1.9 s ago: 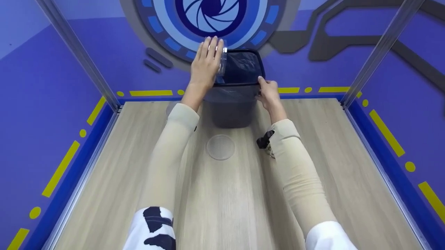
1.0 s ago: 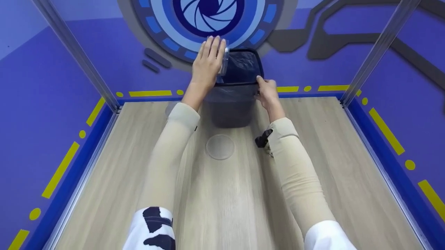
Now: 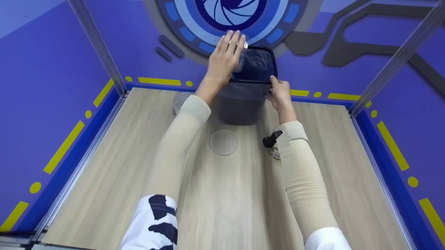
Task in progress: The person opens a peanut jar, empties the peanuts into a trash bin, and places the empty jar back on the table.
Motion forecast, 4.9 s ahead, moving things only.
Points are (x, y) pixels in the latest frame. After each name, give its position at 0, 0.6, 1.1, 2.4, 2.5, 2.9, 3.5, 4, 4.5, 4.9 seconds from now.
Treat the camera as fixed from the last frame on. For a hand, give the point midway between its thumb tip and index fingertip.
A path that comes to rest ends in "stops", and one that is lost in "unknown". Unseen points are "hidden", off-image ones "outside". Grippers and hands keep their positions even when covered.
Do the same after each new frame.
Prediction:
clear plastic jar: (235, 54) (233, 53) (234, 50) (198, 130) (197, 132) (195, 136) stops
left hand: (238, 49) (237, 46) (235, 54) (198, 134) (197, 135) (196, 140) (193, 144) (193, 141) (232, 143) (267, 152)
right hand: (274, 81) (273, 81) (275, 81) (270, 135) (270, 136) (277, 137) (285, 137) (285, 138) (286, 137) (290, 137)

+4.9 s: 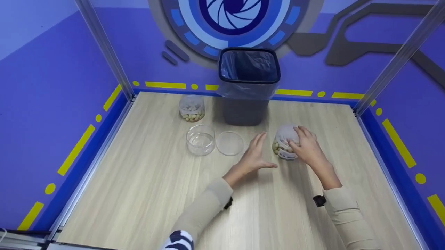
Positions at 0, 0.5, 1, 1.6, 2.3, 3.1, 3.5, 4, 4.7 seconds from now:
clear plastic peanut jar with white label: (286, 143) (288, 142) (286, 140) (274, 136) (257, 135) stops
translucent round jar lid: (289, 135) (288, 135) (288, 135) (278, 133) (264, 133) (264, 136) stops
left hand: (273, 151) (284, 146) (287, 144) (272, 141) (258, 139) stops
right hand: (294, 136) (292, 136) (293, 135) (285, 133) (271, 130) (264, 132) (263, 134) (258, 143) (260, 139)

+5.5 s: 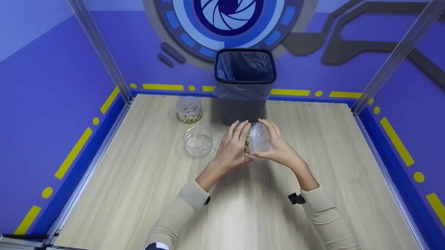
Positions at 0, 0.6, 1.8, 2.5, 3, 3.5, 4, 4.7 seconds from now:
clear plastic peanut jar with white label: (250, 140) (248, 141) (248, 142) (248, 144) (244, 135) (232, 84) (223, 61) (224, 55)
translucent round jar lid: (259, 138) (256, 141) (299, 138) (295, 144) (305, 144) stops
left hand: (254, 144) (253, 145) (248, 146) (248, 148) (244, 139) (232, 90) (225, 64) (227, 58)
right hand: (257, 139) (257, 143) (306, 140) (309, 149) (303, 139) (283, 88) (276, 77) (277, 80)

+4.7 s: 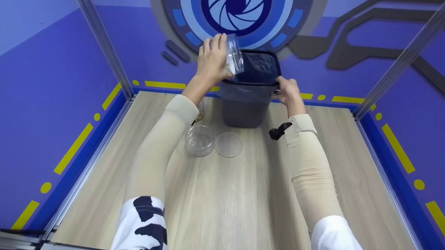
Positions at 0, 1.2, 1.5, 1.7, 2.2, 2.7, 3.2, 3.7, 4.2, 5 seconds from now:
left hand: (233, 59) (237, 55) (235, 54) (236, 53) (236, 51) (237, 53) (239, 56) stops

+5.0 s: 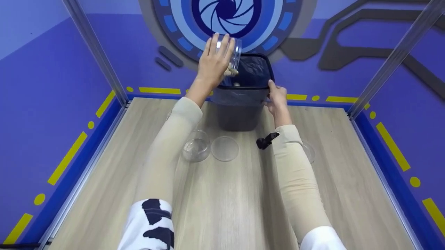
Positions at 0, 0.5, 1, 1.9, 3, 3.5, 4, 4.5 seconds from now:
clear plastic peanut jar with white label: (228, 55) (230, 57) (231, 57) (231, 57) (229, 59) (234, 56) (237, 67) (233, 90)
left hand: (233, 59) (234, 61) (237, 61) (235, 59) (233, 59) (236, 54) (238, 70) (232, 97)

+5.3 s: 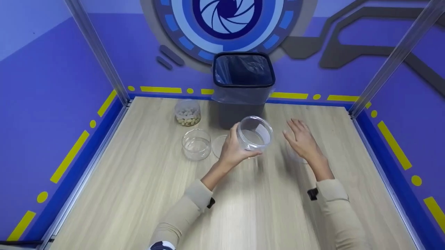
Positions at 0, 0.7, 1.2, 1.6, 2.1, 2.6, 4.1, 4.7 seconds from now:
clear plastic peanut jar with white label: (254, 135) (268, 145) stops
left hand: (252, 140) (266, 149) (266, 150) (251, 146) (204, 144) (187, 137) (181, 124) (181, 120)
right hand: (288, 129) (291, 141) (287, 141) (278, 140) (265, 144) (249, 148) (209, 143) (207, 134)

